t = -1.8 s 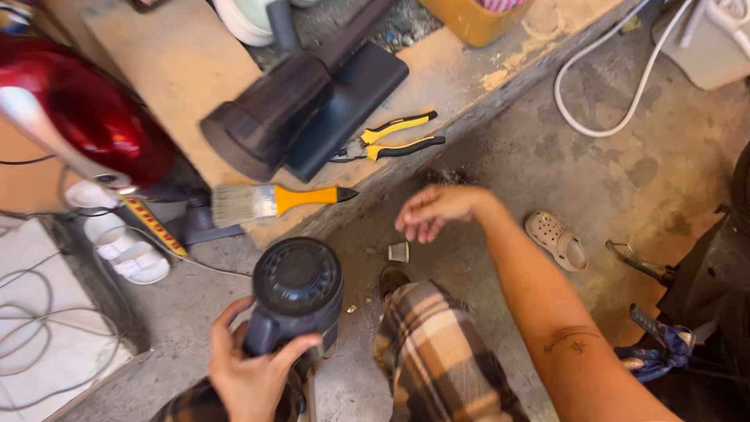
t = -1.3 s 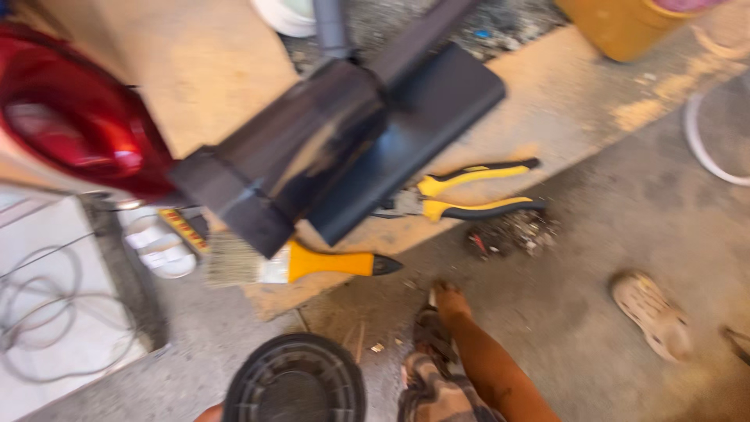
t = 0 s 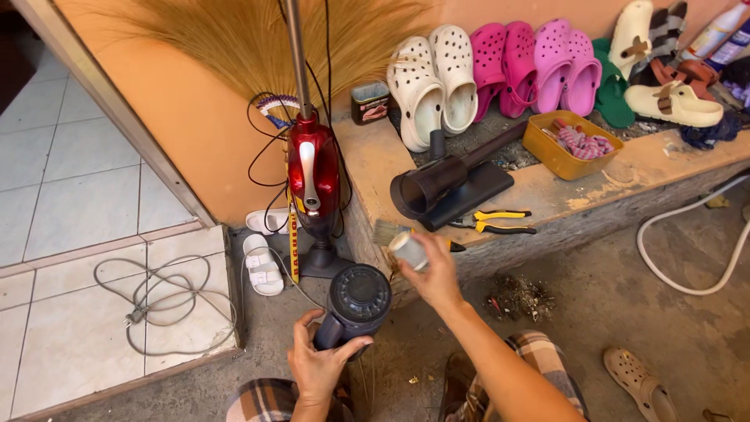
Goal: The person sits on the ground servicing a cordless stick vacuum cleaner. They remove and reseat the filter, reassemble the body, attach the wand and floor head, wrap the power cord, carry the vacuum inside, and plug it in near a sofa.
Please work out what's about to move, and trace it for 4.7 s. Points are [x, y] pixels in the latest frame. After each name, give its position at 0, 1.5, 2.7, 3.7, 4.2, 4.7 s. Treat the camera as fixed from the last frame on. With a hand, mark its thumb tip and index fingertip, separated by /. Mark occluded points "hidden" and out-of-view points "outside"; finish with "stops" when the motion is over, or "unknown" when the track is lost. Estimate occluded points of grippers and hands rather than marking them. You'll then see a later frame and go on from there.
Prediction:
dark vacuum motor body with handle: [353, 308] [359, 316] [360, 323] [365, 329] [360, 308] [309, 340]
white pleated cone filter: [408, 250] [387, 282] [382, 288] [386, 284] [374, 256] [357, 270]
left hand: [366, 332]/[319, 309] [381, 342]/[331, 304] [384, 347]/[342, 301] [382, 342]/[343, 300] [374, 317]/[332, 280] [337, 370]/[281, 297]
right hand: [402, 255]/[416, 225] [395, 297]/[393, 250] [376, 308]/[379, 267] [387, 320]/[360, 261] [374, 294]/[366, 248] [439, 179]/[441, 181]

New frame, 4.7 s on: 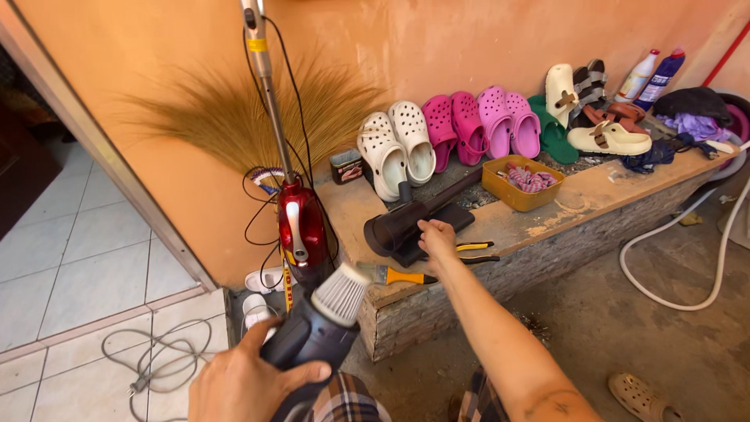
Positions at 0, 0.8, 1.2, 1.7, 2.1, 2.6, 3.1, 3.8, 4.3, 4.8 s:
dark vacuum motor body with handle: [302, 352] [314, 374] [313, 388] [317, 395] [316, 395] [319, 393] [319, 392] [320, 388] [320, 388] [320, 397]
dark vacuum dust cup with tube: [401, 224] [399, 222] [402, 243] [391, 268] [383, 272] [382, 271] [382, 270] [379, 271] [377, 273] [372, 270]
white pleated cone filter: [342, 293] [346, 303] [355, 309] hidden hidden hidden hidden hidden hidden hidden
left hand: [326, 375]/[279, 318] [342, 373]/[291, 339] [352, 379]/[301, 338] [356, 380]/[306, 336] [359, 383]/[310, 336] [361, 380]/[308, 337] [365, 377]/[309, 338] [362, 368]/[311, 340] [366, 365]/[316, 349] [363, 368]/[310, 345]
right hand: [416, 218]/[420, 220] [398, 231]/[390, 226] [390, 274]/[378, 249] [392, 307]/[363, 276] [388, 313]/[355, 285] [383, 312]/[362, 288] [377, 306]/[360, 288] [359, 297]/[361, 281] [361, 290]/[365, 277] [362, 296]/[355, 281]

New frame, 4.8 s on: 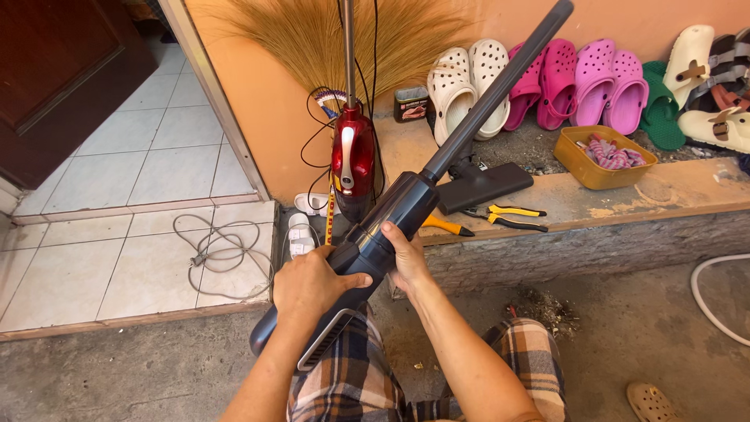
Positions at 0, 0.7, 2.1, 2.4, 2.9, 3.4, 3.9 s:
dark vacuum dust cup with tube: [403, 206] [402, 211] [393, 208] [402, 214] [422, 222] [419, 221] [406, 214]
left hand: [372, 286]/[331, 256] [359, 288]/[329, 248] [360, 291]/[320, 258] [358, 291]/[325, 257] [380, 302]/[337, 257] [343, 225]/[334, 249] [324, 228]/[320, 250]
right hand: [387, 226]/[385, 215] [377, 226]/[375, 224] [372, 233]/[369, 226] [379, 237]/[376, 226] [403, 239]/[390, 238] [399, 237]/[390, 235] [385, 228]/[382, 228]

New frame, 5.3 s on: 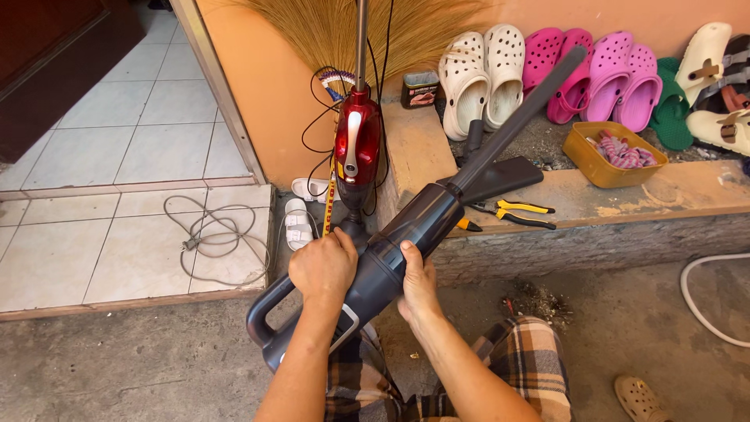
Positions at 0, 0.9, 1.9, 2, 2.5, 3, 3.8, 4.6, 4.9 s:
dark vacuum motor body with handle: [340, 305] [334, 309] [326, 303] [322, 302] [317, 305] [393, 284] [443, 339] [445, 356] [444, 353]
dark vacuum dust cup with tube: [425, 218] [430, 229] [431, 243] [425, 241] [423, 235] [504, 135] [479, 194] [482, 216] [487, 215]
left hand: [337, 228]/[333, 251] [334, 232]/[329, 254] [338, 228]/[329, 249] [333, 227]/[323, 247] [325, 229]/[319, 246] [380, 184]/[374, 213] [477, 317]/[413, 284] [479, 341]/[437, 262] [473, 340]/[434, 266]
right hand: [404, 242]/[400, 240] [410, 256]/[391, 247] [400, 257]/[389, 251] [398, 261]/[386, 251] [392, 273]/[374, 249] [492, 190]/[452, 176] [467, 240]/[470, 192] [479, 258]/[470, 224] [486, 262]/[466, 220]

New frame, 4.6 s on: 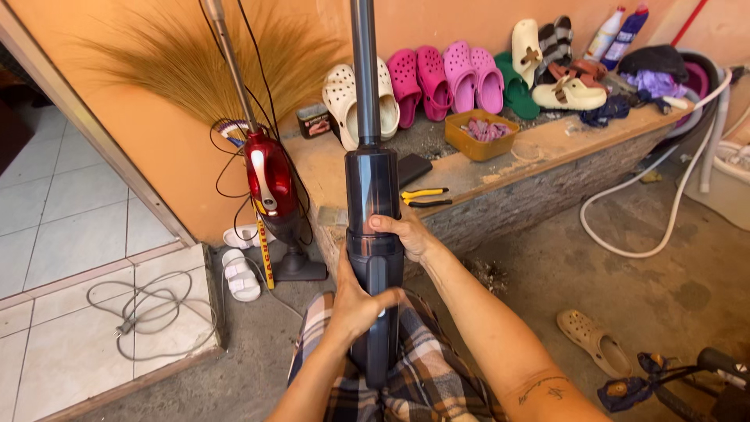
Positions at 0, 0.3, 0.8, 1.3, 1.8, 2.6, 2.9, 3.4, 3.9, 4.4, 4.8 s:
left hand: [396, 286]/[352, 239] [393, 289]/[349, 243] [396, 277]/[343, 232] [400, 276]/[354, 228] [396, 280]/[350, 238] [396, 286]/[356, 250] [400, 278]/[359, 248] [395, 276]/[358, 250] [397, 270]/[357, 244] [351, 210]/[348, 207] [387, 199]/[368, 183]
right hand: [376, 222]/[370, 201] [380, 221]/[364, 198] [382, 220]/[360, 198] [394, 215]/[363, 200] [386, 221]/[359, 203] [370, 234]/[371, 202] [367, 226]/[374, 202] [366, 220]/[382, 195] [364, 224]/[373, 194] [360, 223]/[384, 192] [357, 228]/[373, 192]

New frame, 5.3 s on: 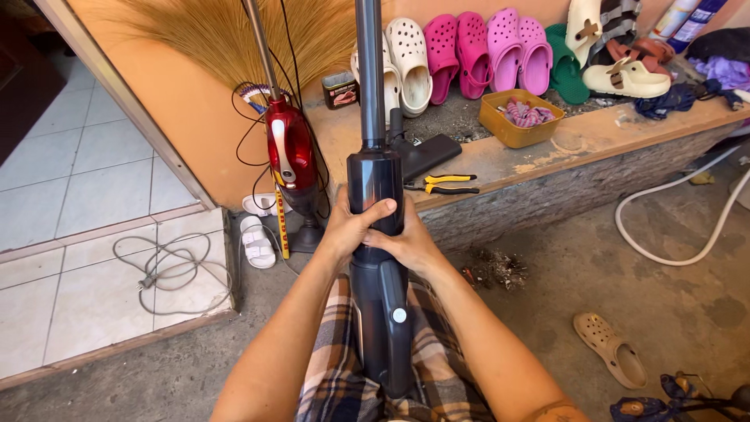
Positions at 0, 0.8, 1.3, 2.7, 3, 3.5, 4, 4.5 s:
dark vacuum motor body with handle: [381, 316] [376, 306] [371, 313] [365, 290] [367, 304] [371, 316] [364, 297] hidden
dark vacuum dust cup with tube: [375, 190] [356, 194] [351, 203] [369, 202] [364, 216] [367, 230] [362, 227] [365, 191]
left hand: [391, 202]/[369, 186] [371, 217]/[361, 198] [343, 231]/[367, 206] [374, 142]/[379, 156] [355, 156]/[371, 166] [364, 189]/[379, 186] [346, 106]/[367, 98] [356, 85]/[385, 96]
right hand: [372, 239]/[389, 197] [364, 333]/[376, 330] [368, 347]/[380, 340] [349, 324]/[358, 315] [355, 348]/[362, 334] [365, 257]/[363, 194] [396, 193]/[394, 171] [393, 169]/[409, 148]

